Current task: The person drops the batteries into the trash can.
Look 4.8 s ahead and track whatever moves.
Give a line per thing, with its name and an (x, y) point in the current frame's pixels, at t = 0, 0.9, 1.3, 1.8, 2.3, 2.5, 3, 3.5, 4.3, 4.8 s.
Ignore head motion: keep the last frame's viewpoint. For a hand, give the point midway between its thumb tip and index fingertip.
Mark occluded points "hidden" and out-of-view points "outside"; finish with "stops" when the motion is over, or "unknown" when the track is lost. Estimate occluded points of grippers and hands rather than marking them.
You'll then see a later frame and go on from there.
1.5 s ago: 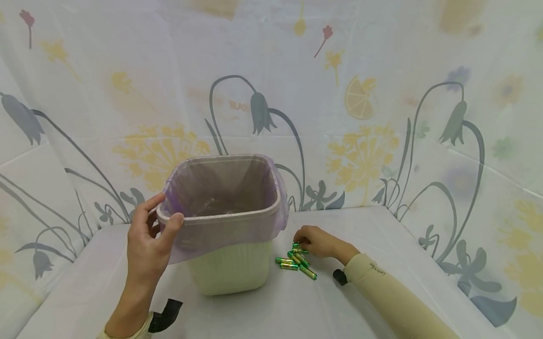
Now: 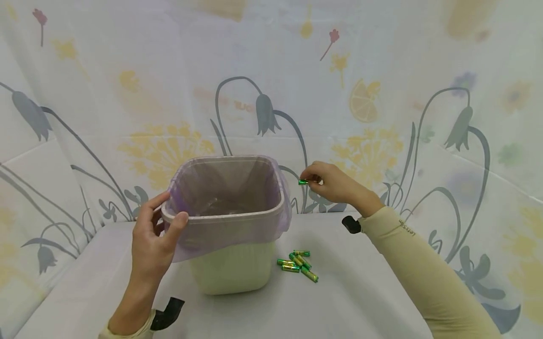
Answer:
green and gold battery: (306, 183) (269, 169) (251, 172) (234, 181) (228, 186) (228, 186) hidden hidden hidden hidden
right hand: (307, 182) (270, 169) (252, 174) (237, 182) (231, 186) (230, 186) (231, 187) (242, 180) (294, 188) (297, 217)

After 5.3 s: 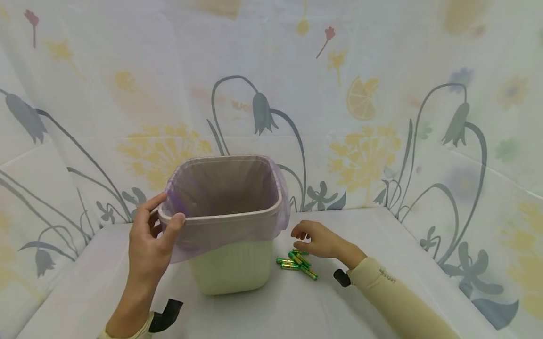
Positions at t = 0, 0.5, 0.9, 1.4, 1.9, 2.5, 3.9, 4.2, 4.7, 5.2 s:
green and gold battery: (300, 251) (301, 250) (301, 249) (301, 249) (302, 248) (303, 246) (287, 164) (271, 164) (243, 177) (234, 185)
right hand: (296, 241) (298, 251) (301, 246) (301, 247) (301, 247) (302, 245) (287, 165) (272, 165) (244, 179) (235, 187)

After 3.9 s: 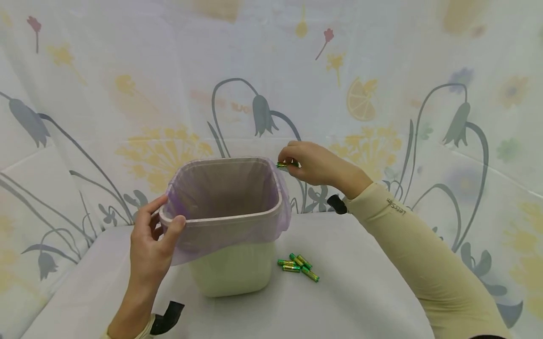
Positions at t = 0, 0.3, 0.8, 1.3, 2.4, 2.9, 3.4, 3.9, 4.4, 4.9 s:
green and gold battery: (286, 165) (270, 166) (242, 179) (233, 187) hidden hidden hidden hidden hidden hidden
right hand: (288, 166) (272, 166) (244, 181) (236, 189) (234, 188) (273, 177) (295, 206) (293, 242) (294, 258) (297, 256)

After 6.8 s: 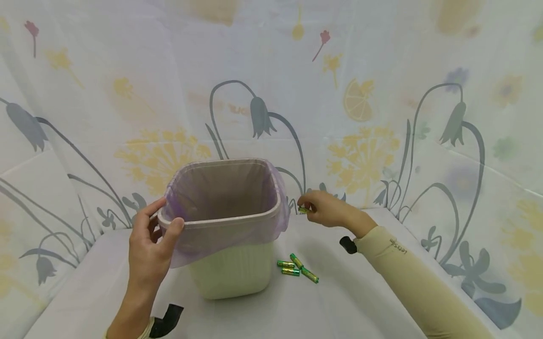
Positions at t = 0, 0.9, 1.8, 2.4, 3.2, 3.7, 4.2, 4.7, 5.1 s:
green and gold battery: (305, 211) (269, 163) (232, 191) (228, 193) hidden hidden hidden hidden hidden
right hand: (305, 210) (270, 165) (234, 192) (230, 194) (248, 182) (287, 184) (292, 228) (294, 254) (296, 261)

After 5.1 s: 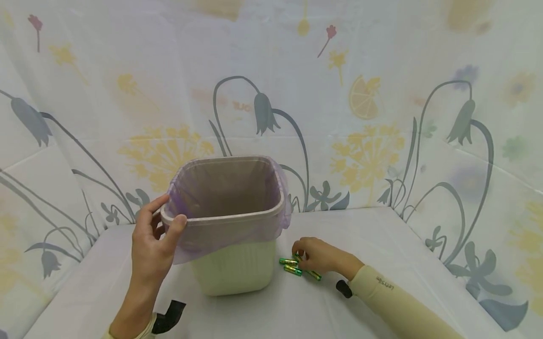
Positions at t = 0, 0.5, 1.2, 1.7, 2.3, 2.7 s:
green and gold battery: (300, 259) (301, 256) (304, 244) (305, 204) (296, 176) (281, 164)
right hand: (298, 259) (300, 254) (304, 244) (305, 205) (299, 175) (285, 163)

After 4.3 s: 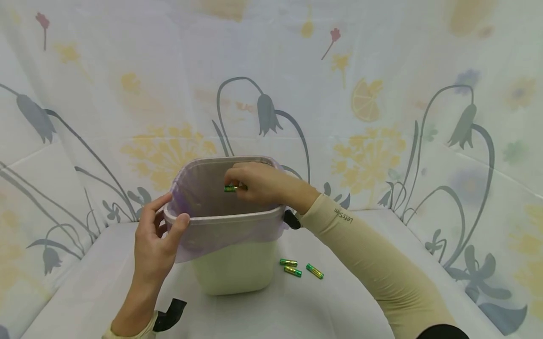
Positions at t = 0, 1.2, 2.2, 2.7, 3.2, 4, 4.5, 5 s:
green and gold battery: (315, 271) (315, 271) (315, 271) (315, 271) (315, 271) (315, 270) (316, 254) (308, 207)
right hand: (235, 189) (249, 178) (306, 220) (308, 248) (312, 264) (315, 268) (316, 253) (309, 208)

